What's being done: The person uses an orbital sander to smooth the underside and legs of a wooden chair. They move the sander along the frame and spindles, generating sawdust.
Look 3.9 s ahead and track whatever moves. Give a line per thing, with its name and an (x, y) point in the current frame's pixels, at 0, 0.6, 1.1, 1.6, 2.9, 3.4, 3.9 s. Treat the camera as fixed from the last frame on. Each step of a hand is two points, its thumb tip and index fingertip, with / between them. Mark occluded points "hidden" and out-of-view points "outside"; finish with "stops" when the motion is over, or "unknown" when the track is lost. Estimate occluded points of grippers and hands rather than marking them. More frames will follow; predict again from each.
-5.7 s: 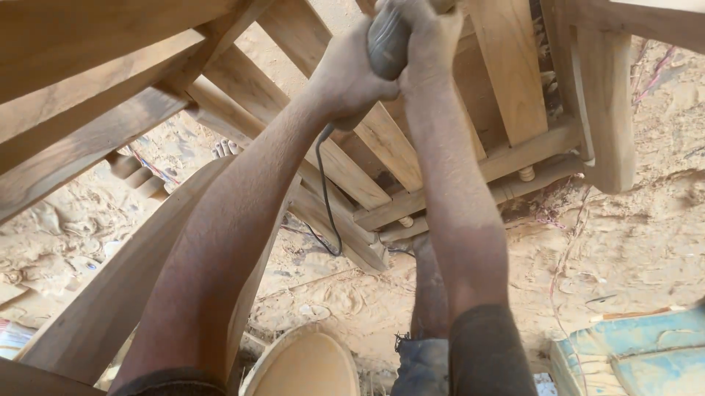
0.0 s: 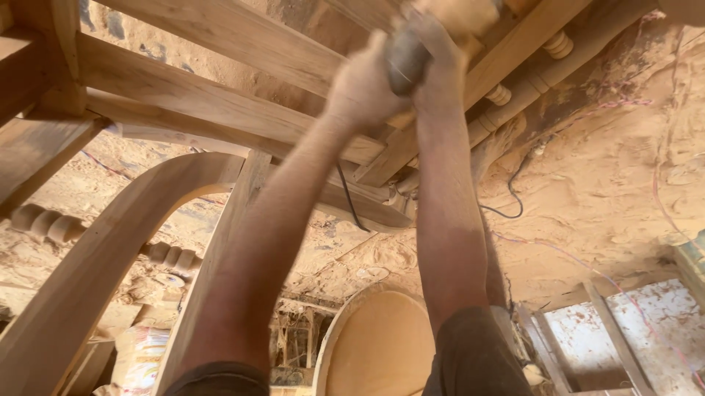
corded power sander with blue disc: (432, 31) (402, 31) (431, 41) (438, 38) (343, 2) (419, 47) (426, 58)
left hand: (408, 95)/(389, 54) (395, 92)/(373, 49) (407, 103)/(383, 51) (416, 92)/(411, 28) (346, 70)/(320, 10) (391, 109)/(377, 59) (420, 107)/(405, 52)
right hand: (420, 19)/(419, 12) (385, 22)/(386, 32) (436, 32)/(431, 20) (451, 21)/(440, 14) outside (416, 31)/(413, 23) unknown

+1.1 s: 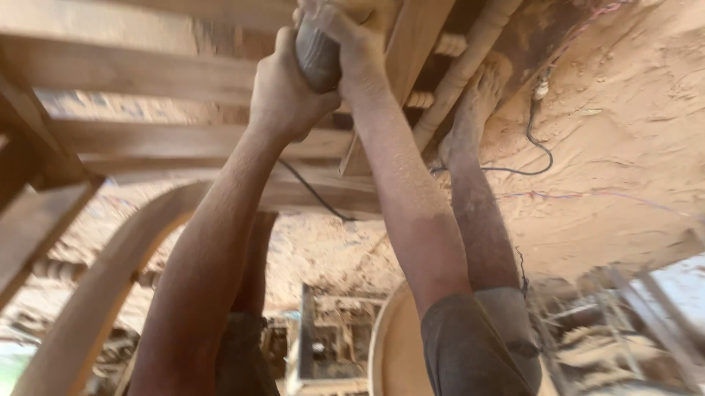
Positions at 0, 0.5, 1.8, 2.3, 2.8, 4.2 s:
corded power sander with blue disc: (334, 20) (351, 12) (247, 13) (334, 29) (349, 36) (188, 26)
left hand: (342, 88)/(302, 46) (349, 74)/(320, 12) (281, 75)/(239, 27) (337, 98)/(307, 53) (360, 88)/(326, 38) (245, 74)/(202, 36)
right hand: (316, 13)/(318, 1) outside (210, 2)/outside (307, 17)/(311, 9) unknown

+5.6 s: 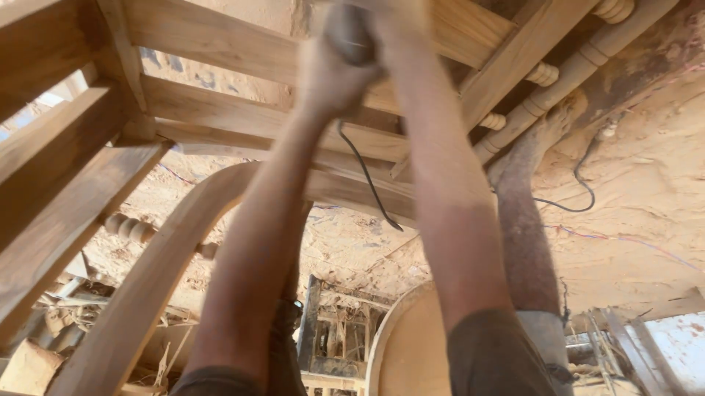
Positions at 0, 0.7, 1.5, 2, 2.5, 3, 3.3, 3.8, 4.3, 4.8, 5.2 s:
corded power sander with blue disc: (363, 11) (336, 43) (253, 50) (334, 25) (266, 7) (291, 8) (302, 18) (308, 30) (354, 50) (267, 17) (297, 37)
left hand: (385, 62)/(360, 33) (359, 121)/(325, 77) (306, 104)/(270, 71) (360, 108)/(326, 73) (316, 77)/(280, 53) (322, 88)/(287, 49) (333, 97)/(294, 57) (344, 106)/(303, 68) (371, 122)/(337, 90) (304, 91)/(265, 47) (323, 109)/(285, 65)
right hand: (365, 1)/outside (310, 52)/(323, 20) (226, 68)/(232, 35) (300, 49)/(303, 21) (249, 21)/(252, 0) (272, 21)/outside (281, 38)/(287, 15) (280, 47)/(286, 25) (326, 71)/(334, 47) (241, 27)/(249, 4) (269, 52)/(277, 29)

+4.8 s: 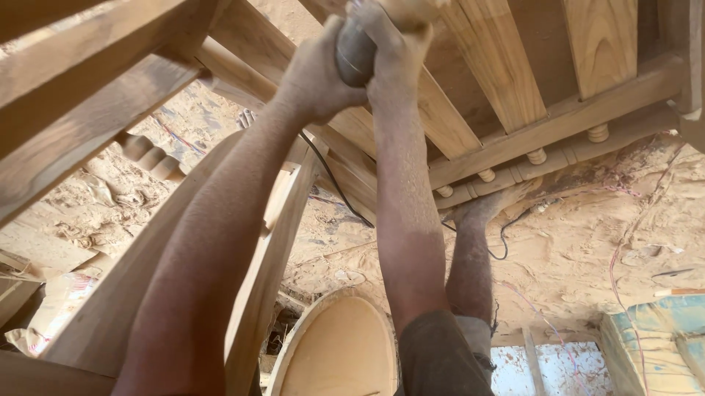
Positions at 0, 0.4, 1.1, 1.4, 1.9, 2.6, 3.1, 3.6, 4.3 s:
corded power sander with blue disc: (383, 17) (394, 45) (396, 49) (332, 25) (443, 131) (455, 145) (426, 139) (446, 136) (450, 135)
left hand: (378, 95)/(357, 36) (381, 116)/(362, 60) (372, 117)/(361, 64) (359, 86)/(336, 18) (410, 178)/(400, 138) (414, 180)/(411, 144) (387, 177)/(383, 135) (407, 172)/(406, 131) (411, 173)/(410, 127)
right hand: (363, 14)/outside (370, 47)/(379, 28) (377, 44)/(372, 34) (310, 9)/outside (430, 136)/(438, 116) (453, 147)/(451, 129) (422, 143)/(427, 124) (444, 135)/(449, 117) (448, 135)/(453, 118)

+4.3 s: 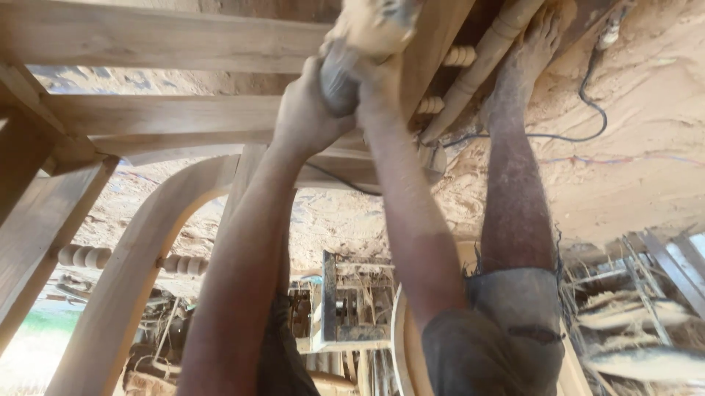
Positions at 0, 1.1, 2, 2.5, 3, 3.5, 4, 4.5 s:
corded power sander with blue disc: (365, 44) (292, 59) (202, 63) (350, 50) (210, 47) (345, 35) (293, 63) (376, 46)
left hand: (359, 114)/(325, 66) (300, 129)/(263, 71) (237, 128)/(204, 86) (330, 120)/(304, 74) (242, 105)/(199, 58) (363, 109)/(324, 69) (338, 112)/(296, 82) (378, 113)/(351, 79)
right hand: (341, 53)/(350, 23) (271, 70)/(281, 41) (170, 68)/(183, 34) (318, 56)/(326, 30) (165, 59)/(172, 24) (314, 61)/(320, 24) (271, 93)/(271, 53) (343, 71)/(351, 36)

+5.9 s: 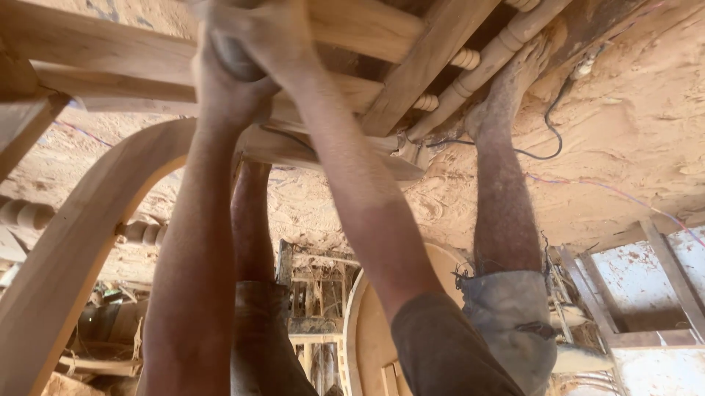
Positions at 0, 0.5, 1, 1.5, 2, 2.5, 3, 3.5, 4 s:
corded power sander with blue disc: (251, 17) (354, 33) (374, 74) (396, 169) (496, 175) (594, 201) (565, 183) (439, 104) (391, 105)
left hand: (290, 64)/(238, 14) (359, 96)/(331, 54) (374, 138)/(339, 95) (414, 239)/(388, 204) (526, 239)/(481, 194) (612, 245)/(548, 204) (634, 222)/(564, 187) (517, 115)/(483, 102) (467, 101)/(427, 89)
right hand: (204, 9)/outside (326, 42)/(343, 3) (346, 97)/(364, 47) (381, 227)/(392, 161) (480, 215)/(493, 146) (556, 246)/(557, 210) (566, 217)/(552, 186) (444, 133)/(435, 116) (399, 129)/(390, 109)

